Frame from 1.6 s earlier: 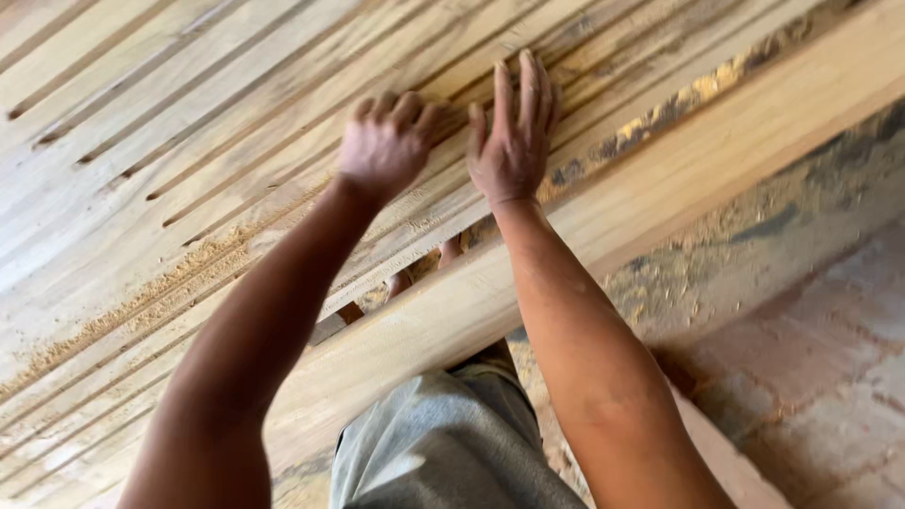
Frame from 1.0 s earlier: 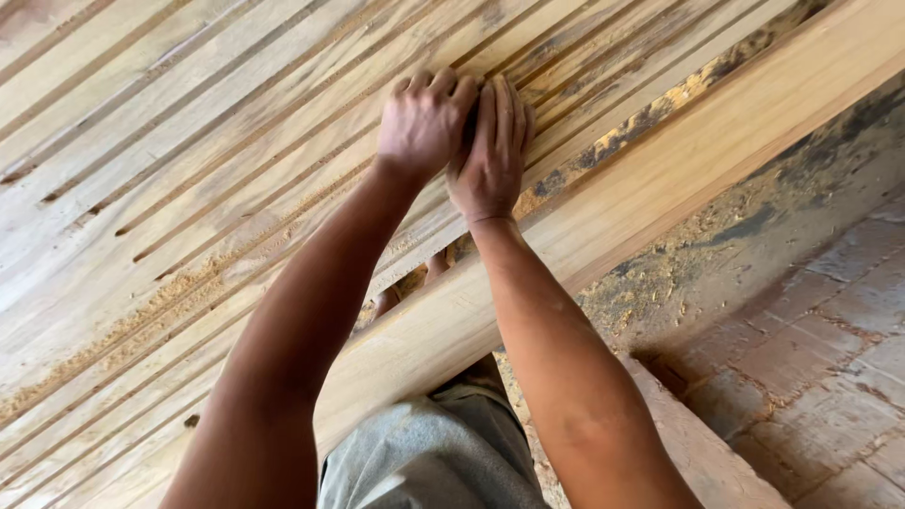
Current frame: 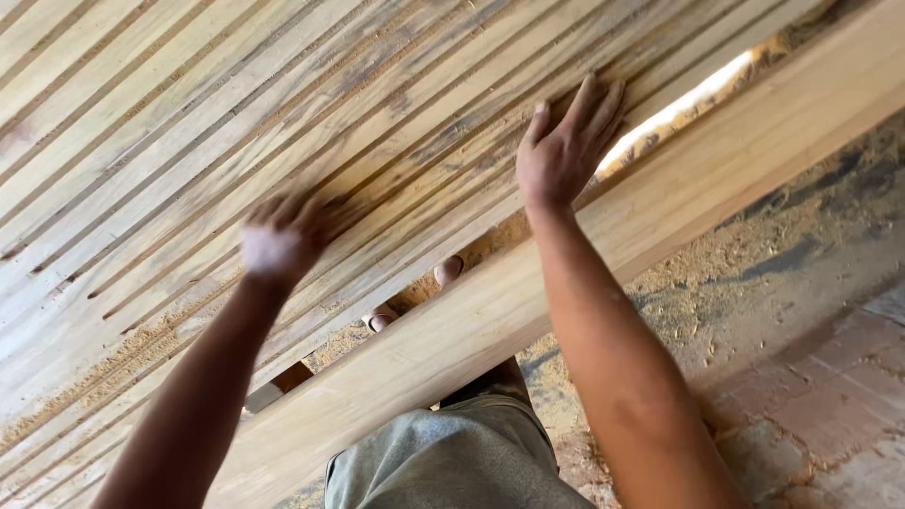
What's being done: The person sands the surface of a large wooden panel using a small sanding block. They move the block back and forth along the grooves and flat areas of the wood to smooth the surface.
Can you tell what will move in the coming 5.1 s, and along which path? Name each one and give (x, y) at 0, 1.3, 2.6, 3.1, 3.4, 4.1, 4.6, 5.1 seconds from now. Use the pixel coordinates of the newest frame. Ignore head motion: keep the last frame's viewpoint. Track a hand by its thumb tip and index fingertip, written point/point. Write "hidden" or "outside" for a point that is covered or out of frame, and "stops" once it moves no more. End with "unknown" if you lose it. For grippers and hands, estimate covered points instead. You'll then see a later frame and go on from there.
small thin sanding block: hidden hidden (509, 77) (457, 115) (426, 138) (460, 98) (439, 105) (562, 16)
left hand: (345, 203)/(342, 191) (453, 137)/(447, 108) (493, 94)/(494, 81) (546, 35)/(548, 21) (437, 132)/(436, 125) (454, 88)/(442, 109) (433, 96)/(423, 114) (558, 32)/(538, 25)
right hand: (540, 105)/(585, 79) (543, 98)/(593, 69) (544, 98)/(593, 65) stops

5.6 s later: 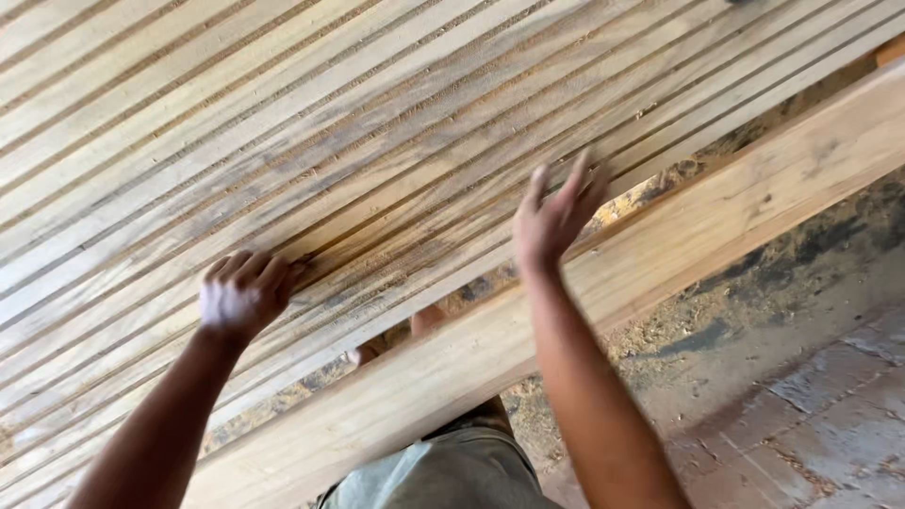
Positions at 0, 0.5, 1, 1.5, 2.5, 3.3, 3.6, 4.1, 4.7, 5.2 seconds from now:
small thin sanding block: (300, 264) (422, 193) (534, 127) (459, 168) (302, 253) (471, 147) (486, 143) (588, 86) (663, 51) (603, 81)
left hand: (314, 251)/(300, 253) (414, 196)/(411, 176) (507, 147)/(508, 115) (448, 189)/(454, 162) (320, 246)/(309, 233) (469, 154)/(454, 149) (482, 153)/(473, 134) (571, 102)/(561, 89) (639, 67)/(636, 47) (602, 92)/(605, 59)
right hand: (534, 159)/(585, 143) (562, 131)/(611, 114) (553, 130)/(605, 116) (558, 131)/(607, 112) (561, 130)/(612, 112) (559, 127)/(609, 109) (562, 130)/(613, 107) (670, 80)/(719, 57) (671, 75)/(724, 53) (671, 68)/(723, 45)

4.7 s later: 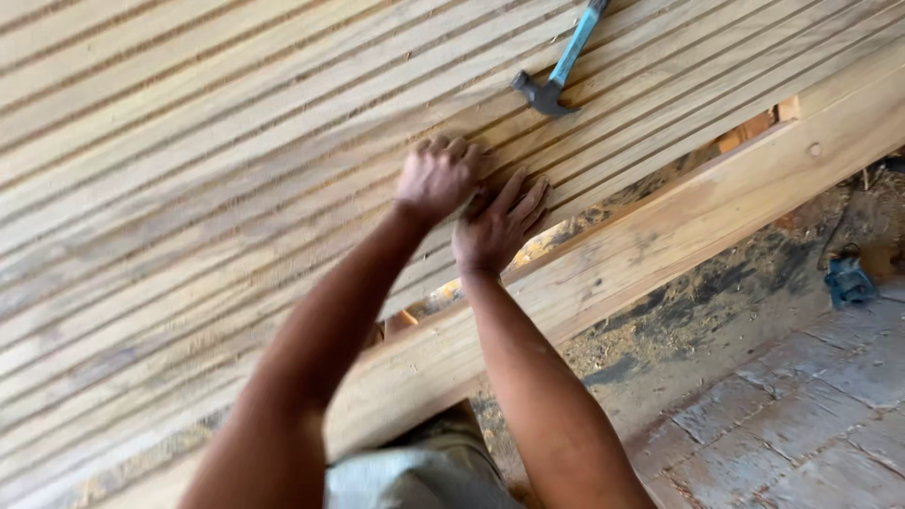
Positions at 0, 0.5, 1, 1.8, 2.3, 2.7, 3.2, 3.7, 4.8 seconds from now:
small thin sanding block: (484, 153) (430, 177) (377, 201) (481, 141) (495, 137) (505, 133) (519, 129) (437, 171) (575, 103)
claw hammer with blue handle: (578, 40) (578, 40) (578, 40) (578, 40) (578, 40) (578, 40) (578, 40) outside outside
left hand: (463, 167)/(462, 147) (432, 186)/(432, 157) (380, 217)/(373, 191) (466, 155)/(460, 134) (416, 191)/(411, 172) (397, 207)/(392, 179) (503, 144)/(496, 125) (442, 175)/(430, 165) (481, 164)/(449, 144)
right hand: (484, 179)/(529, 163) (483, 173)/(527, 156) (487, 174)/(531, 157) (483, 175)/(526, 158) (485, 177)/(528, 160) (481, 173)/(526, 154) (479, 181)/(526, 162) (541, 64)/(551, 47) (678, 81)/(711, 59)

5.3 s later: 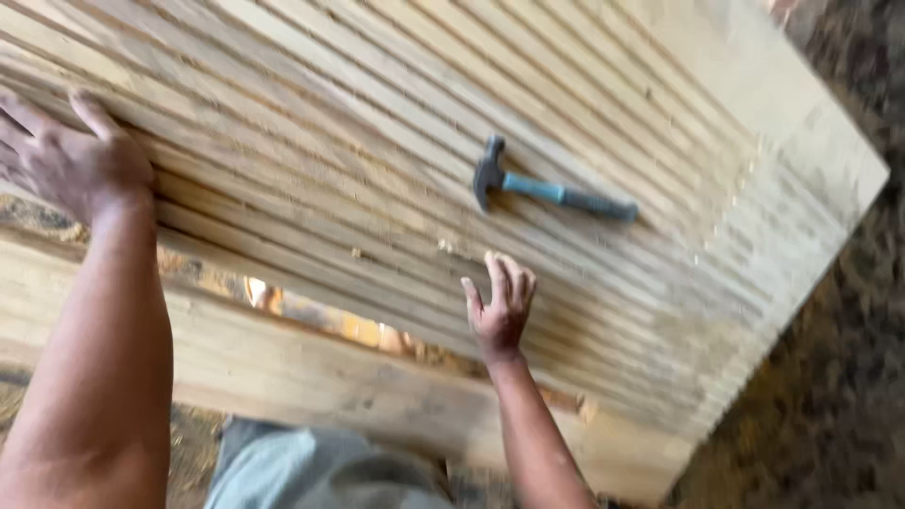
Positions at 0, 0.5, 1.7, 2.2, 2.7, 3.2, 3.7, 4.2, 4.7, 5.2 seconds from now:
small thin sanding block: (470, 256) (360, 200) (372, 215) (399, 235) (234, 150) (112, 84) outside (162, 105) (367, 212) (319, 192)
left hand: (77, 96)/outside (70, 89)/outside (68, 88)/outside (71, 100)/outside (62, 120)/outside (40, 122)/(0, 85) (10, 129)/outside (48, 120)/outside (84, 99)/(3, 77) (109, 106)/(4, 72)
right hand: (474, 279)/(497, 259) (362, 199)/(363, 197) (385, 219)/(374, 214) (387, 220)/(387, 217) (247, 153)/(235, 147) (151, 108)/(140, 96) outside (166, 100)/(165, 98) (371, 210)/(359, 205) (345, 199)/(333, 191)

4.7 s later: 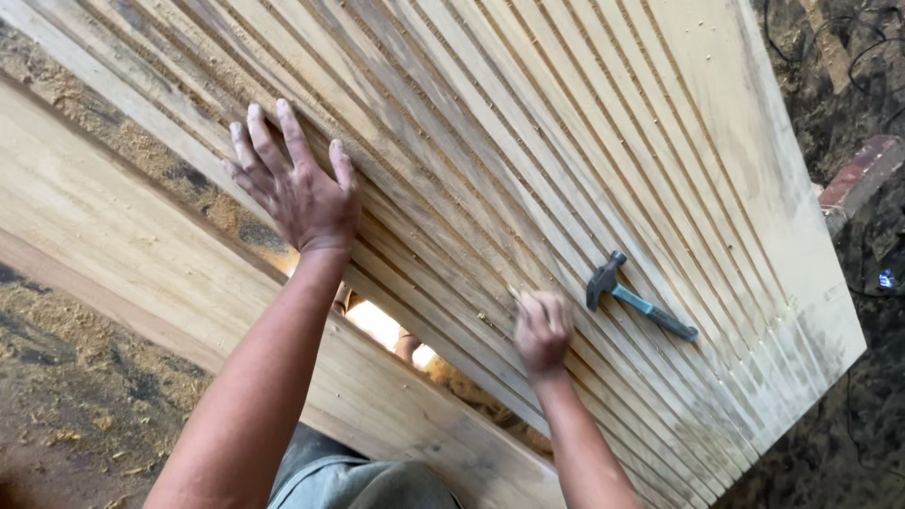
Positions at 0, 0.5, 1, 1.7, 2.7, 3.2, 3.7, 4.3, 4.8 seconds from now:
small thin sanding block: (518, 297) (468, 263) (501, 283) (480, 264) (592, 366) (638, 411) (587, 367) (632, 405) (588, 370)
left hand: (334, 146)/(279, 111) (347, 155)/(286, 110) (345, 156)/(285, 114) (425, 207)/(361, 177) (417, 201)/(356, 188) (392, 193)/(361, 217) (487, 273)/(438, 242) (595, 358)/(559, 321) (592, 353)/(552, 318)
right hand: (517, 295)/(514, 290) (486, 274)/(482, 267) (516, 292)/(515, 294) (494, 280)/(495, 280) (596, 365)/(599, 374) (636, 404)/(640, 406) (593, 368)/(596, 373) (636, 412)/(638, 411) (598, 375)/(596, 378)

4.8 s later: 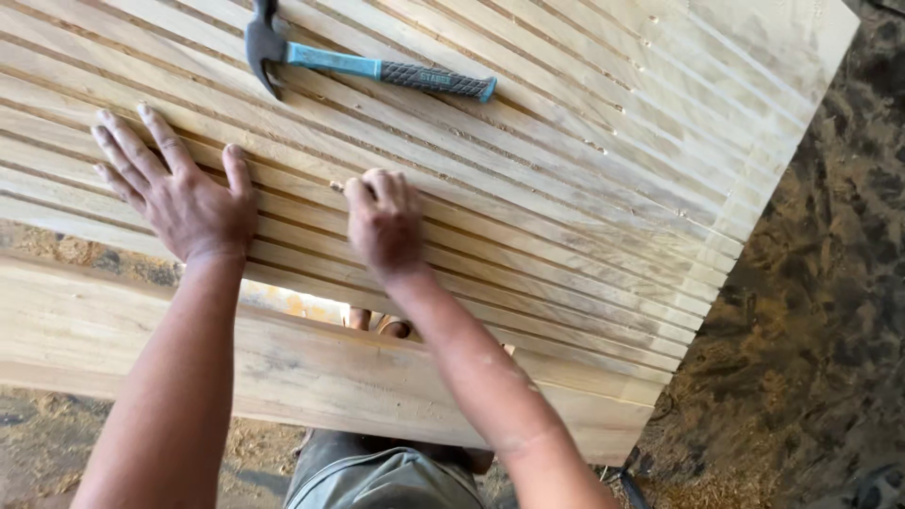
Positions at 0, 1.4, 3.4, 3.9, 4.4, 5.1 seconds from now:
small thin sanding block: (341, 188) (438, 225) (506, 257) (515, 251) (662, 311) (638, 294)
left hand: (227, 135)/(135, 105) (208, 151)/(134, 112) unknown
right hand: (363, 190)/(362, 195) (448, 230)/(444, 225) (514, 260)/(515, 263) (521, 254)/(519, 259) (626, 317)/(622, 310) (641, 291)/(639, 288)

